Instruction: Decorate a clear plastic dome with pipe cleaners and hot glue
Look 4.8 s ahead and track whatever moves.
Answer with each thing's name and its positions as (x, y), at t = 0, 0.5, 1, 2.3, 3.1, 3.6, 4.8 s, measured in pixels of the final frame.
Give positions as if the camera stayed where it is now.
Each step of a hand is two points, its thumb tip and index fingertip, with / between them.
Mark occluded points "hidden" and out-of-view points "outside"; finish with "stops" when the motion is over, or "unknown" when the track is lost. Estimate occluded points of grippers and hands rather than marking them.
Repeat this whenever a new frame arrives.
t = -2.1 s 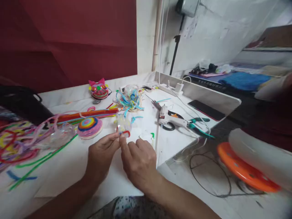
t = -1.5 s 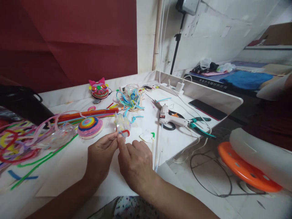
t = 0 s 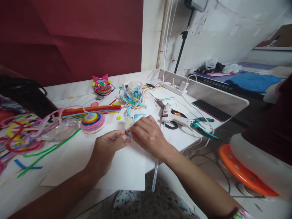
clear plastic dome with red pipe cleaner trim: (129, 128) (126, 127) (124, 127) (126, 129) (124, 129) (124, 130) (120, 126)
left hand: (128, 134)/(127, 134) (127, 134)/(127, 135) (126, 132)/(124, 133) (125, 132)/(124, 132) (126, 133)/(123, 133) (125, 133)/(122, 133) (122, 130)/(119, 130)
right hand: (132, 130)/(132, 132) (128, 132)/(131, 135) (124, 132)/(126, 133) (127, 128)/(126, 125) (127, 127)/(125, 126) (126, 127)/(123, 125) (125, 127)/(122, 124)

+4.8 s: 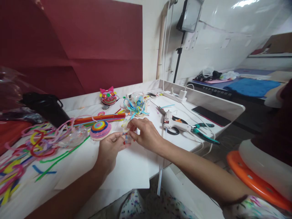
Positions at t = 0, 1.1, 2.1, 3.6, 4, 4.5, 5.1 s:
clear plastic dome with red pipe cleaner trim: (127, 132) (127, 125) (127, 127) (127, 127) (123, 130) stops
white hot glue gun: (171, 122) (171, 122) (171, 122) (172, 118) (193, 117) (160, 153) (152, 152)
left hand: (128, 136)/(126, 136) (117, 129)/(116, 127) (115, 129)/(122, 124) (119, 130)/(117, 131) (122, 131)/(118, 132) (124, 133)/(121, 132) (123, 134)/(116, 137)
right hand: (131, 132)/(128, 130) (138, 125)/(139, 118) (137, 121)/(135, 121) (179, 125)/(173, 117) (187, 130)/(181, 124) (160, 163)/(154, 163) (157, 163)/(152, 163)

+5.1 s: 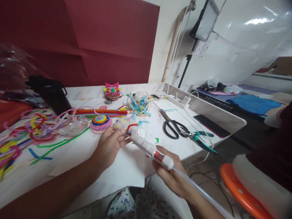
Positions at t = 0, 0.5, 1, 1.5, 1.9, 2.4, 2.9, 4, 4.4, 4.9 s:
white hot glue gun: (152, 151) (151, 152) (147, 158) (145, 159) (148, 156) (147, 157) (147, 157) (151, 157) (154, 155) (181, 121)
right hand: (156, 163)/(151, 162) (155, 163)/(148, 157) (152, 167)/(145, 152) (149, 170)/(144, 152) (150, 162)/(144, 154) (151, 164)/(145, 158) (151, 164)/(145, 158) (152, 163)/(147, 154) (154, 164)/(149, 157) (182, 130)/(178, 124)

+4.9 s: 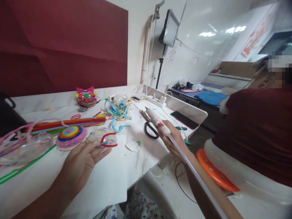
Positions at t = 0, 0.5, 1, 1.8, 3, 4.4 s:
clear plastic dome with red pipe cleaner trim: (103, 137) (104, 140) (106, 147) (107, 148) (111, 152) (110, 150)
white hot glue gun: (158, 123) (149, 122) (151, 123) stops
left hand: (101, 141)/(95, 144) (104, 141)/(97, 146) (108, 145)/(106, 145) (112, 152)/(107, 145) (111, 155)/(109, 142) (110, 157)/(107, 141)
right hand: (159, 131)/(156, 126) (154, 126)/(152, 123) (114, 148)/(110, 149) (112, 148)/(111, 150) (115, 146)/(110, 143) (113, 149)/(110, 140)

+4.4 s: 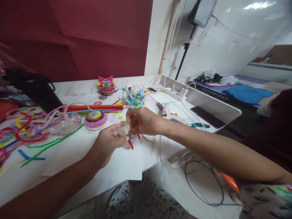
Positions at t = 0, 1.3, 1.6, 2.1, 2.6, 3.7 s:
clear plastic dome with red pipe cleaner trim: (130, 134) (131, 133) (130, 130) (123, 111) (120, 112) (117, 134)
right hand: (132, 134)/(130, 125) (132, 133)/(131, 123) (131, 125)/(131, 118) (137, 117)/(137, 117) (134, 114)/(135, 112) (129, 128)/(126, 134)

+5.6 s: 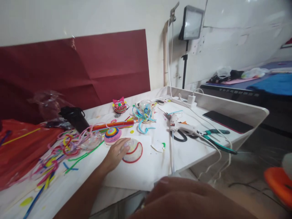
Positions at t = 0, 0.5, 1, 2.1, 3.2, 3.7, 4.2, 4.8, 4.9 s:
left hand: (130, 146)/(131, 139) (127, 144)/(129, 138) (123, 140)/(126, 136) (127, 154)/(127, 138) (121, 141)/(124, 137) (125, 147)/(128, 138) (127, 152)/(130, 140) stops

